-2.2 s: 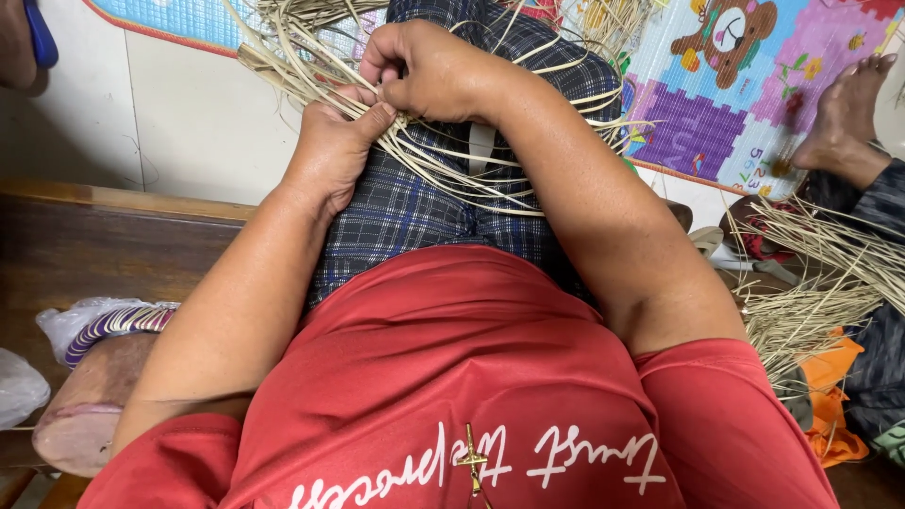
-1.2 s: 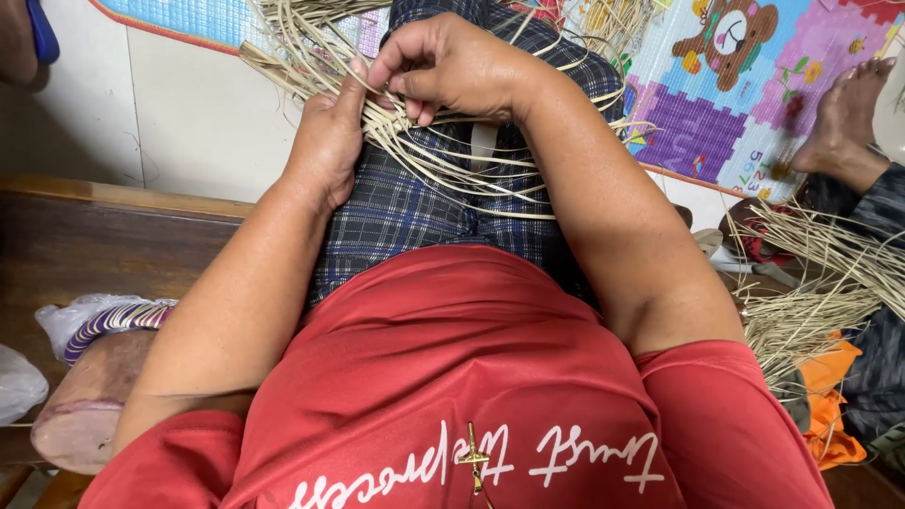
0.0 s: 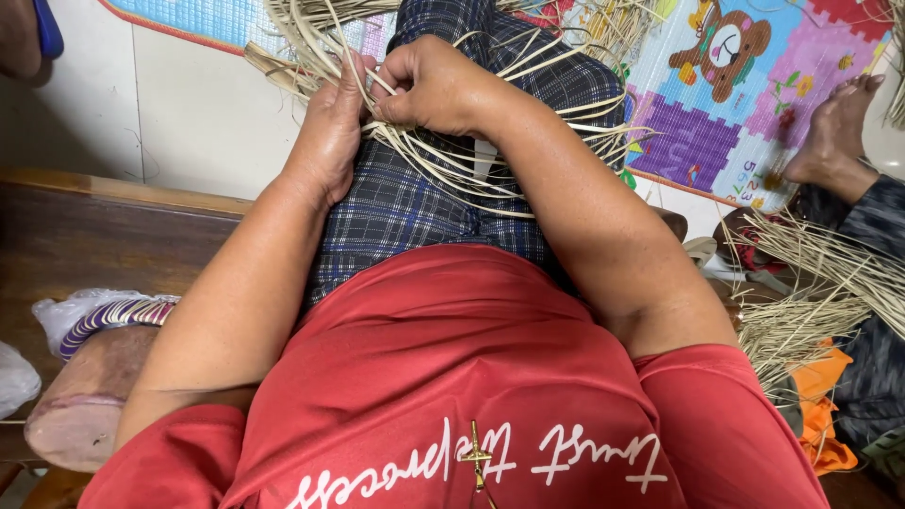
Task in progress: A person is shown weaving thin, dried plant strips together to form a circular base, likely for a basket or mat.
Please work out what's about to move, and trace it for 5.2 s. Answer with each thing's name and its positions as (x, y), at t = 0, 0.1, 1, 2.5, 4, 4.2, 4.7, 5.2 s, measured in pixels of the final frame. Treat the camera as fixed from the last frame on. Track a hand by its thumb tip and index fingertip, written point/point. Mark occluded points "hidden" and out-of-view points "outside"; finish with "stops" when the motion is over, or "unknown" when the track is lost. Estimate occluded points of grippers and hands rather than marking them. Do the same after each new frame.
left hand: (345, 61)/(385, 71) (344, 61)/(380, 67) (385, 118)/(378, 97) (376, 119)/(365, 112) (361, 136)/(362, 133) (364, 137)/(366, 133) (370, 135)/(372, 135) (372, 136)/(374, 142)

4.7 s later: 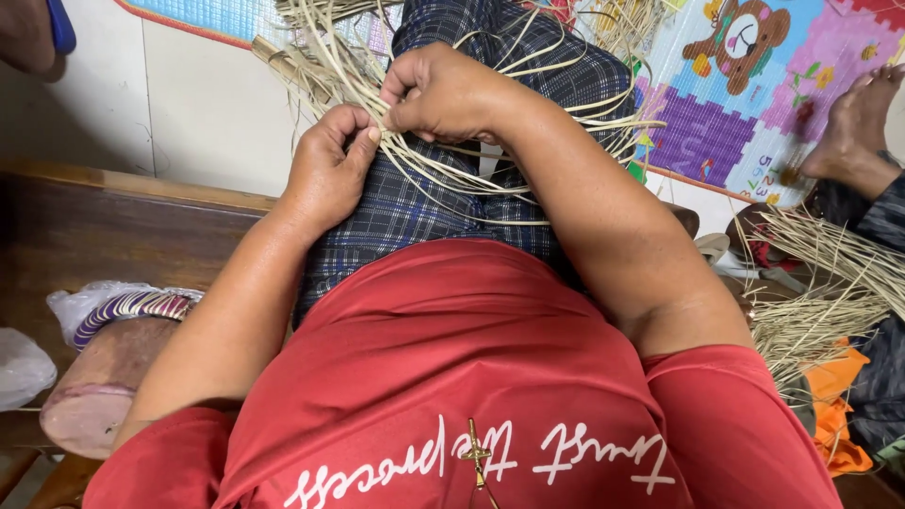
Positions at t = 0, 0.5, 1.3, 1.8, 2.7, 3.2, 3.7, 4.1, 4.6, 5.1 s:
right hand: (398, 123)/(391, 112) (401, 122)/(392, 116) (386, 124)/(394, 116) (392, 116)/(395, 113) (403, 85)/(398, 83) (427, 159)/(420, 161) (430, 154)/(425, 161) (399, 126)/(386, 116) (389, 118)/(386, 115) (377, 124)/(374, 121)

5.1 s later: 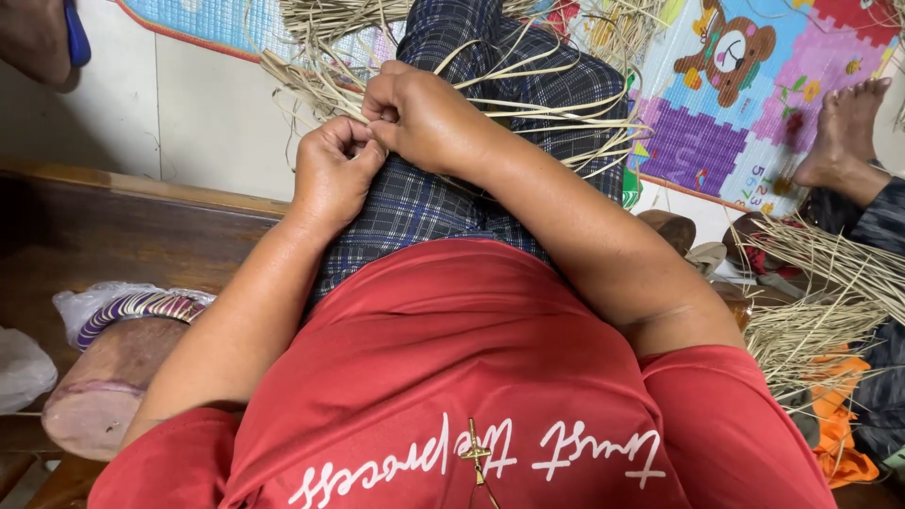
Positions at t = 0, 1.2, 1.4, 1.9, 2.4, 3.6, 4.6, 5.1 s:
right hand: (382, 131)/(379, 128) (428, 130)/(418, 125) (415, 154)/(406, 155) (412, 154)/(416, 151) (412, 150)/(419, 154) (401, 130)/(393, 126) (412, 156)/(413, 151) (433, 158)/(433, 163)

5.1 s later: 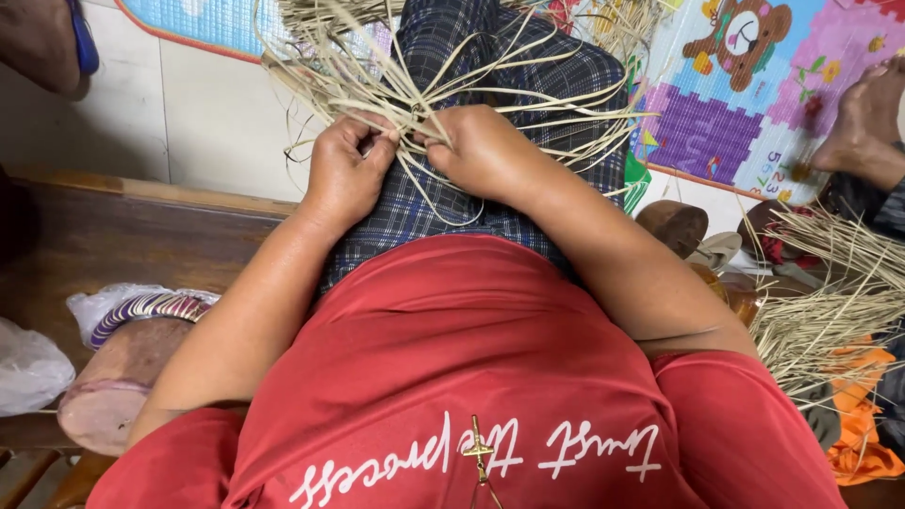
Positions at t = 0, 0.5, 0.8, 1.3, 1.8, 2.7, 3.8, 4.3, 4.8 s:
right hand: (433, 154)/(435, 158) (423, 147)/(426, 148) (400, 133)/(397, 130) (412, 116)/(405, 115) (396, 114)/(382, 111) (427, 177)/(428, 174) (424, 159)/(426, 153) (398, 112)/(380, 99) (411, 106)/(410, 111)

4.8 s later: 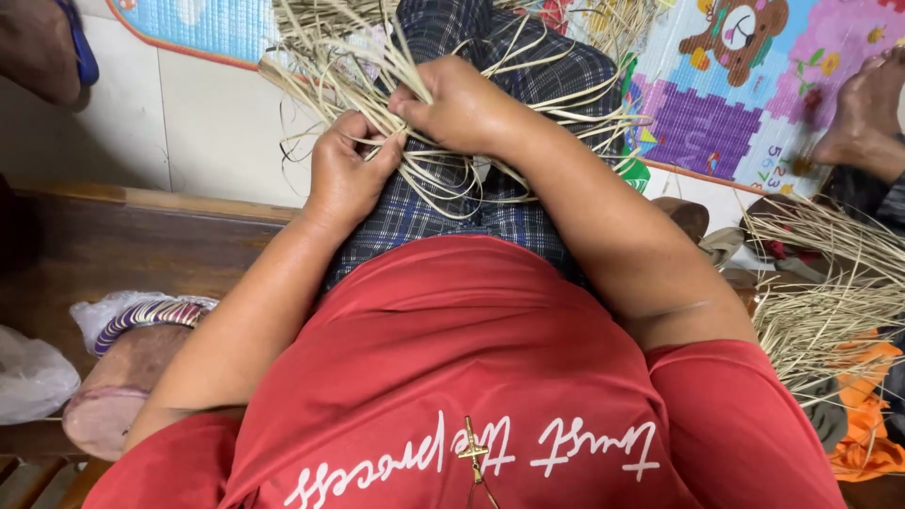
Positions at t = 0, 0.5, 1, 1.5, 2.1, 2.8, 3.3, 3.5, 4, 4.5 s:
left hand: (399, 142)/(385, 146) (391, 134)/(383, 142) (388, 130)/(385, 139) (388, 127)/(388, 127) (393, 133)/(383, 136) (391, 130)/(388, 134) (391, 136)/(383, 146) (383, 128)/(377, 130) (386, 123)/(389, 130) (387, 123)/(390, 126)
right hand: (405, 108)/(405, 113) (406, 146)/(405, 131) (415, 159)/(413, 144) (430, 141)/(432, 141) (393, 112)/(391, 123) (391, 102)/(414, 102) (384, 109)/(383, 110) (418, 142)/(423, 138) (426, 154)/(420, 148) (431, 140)/(438, 145)

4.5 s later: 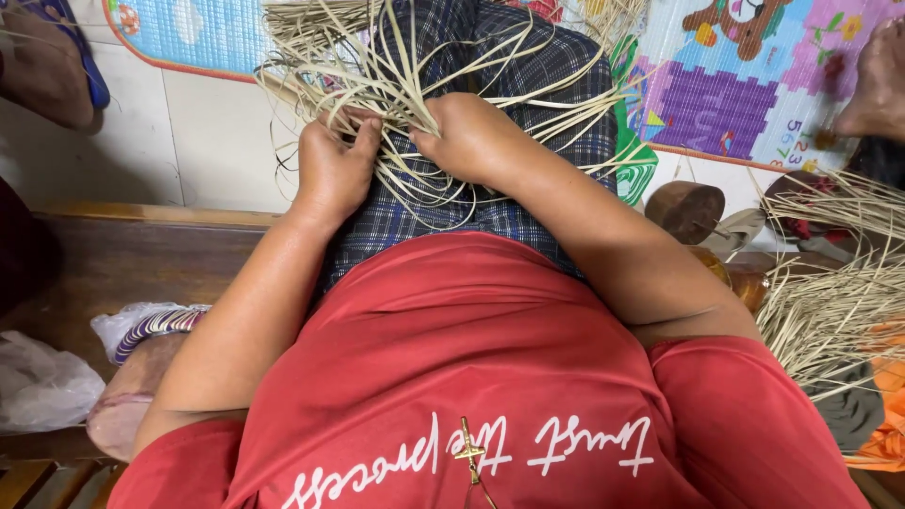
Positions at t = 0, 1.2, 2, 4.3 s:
woven base of dried plant strips: (393, 117) (392, 122) (410, 109) (412, 100)
left hand: (373, 127)/(376, 129) (372, 130)/(375, 129) (390, 124)/(381, 132) outside
right hand: (417, 141)/(425, 145) (419, 130)/(423, 122) (448, 108)/(459, 91) (406, 133)/(435, 106)

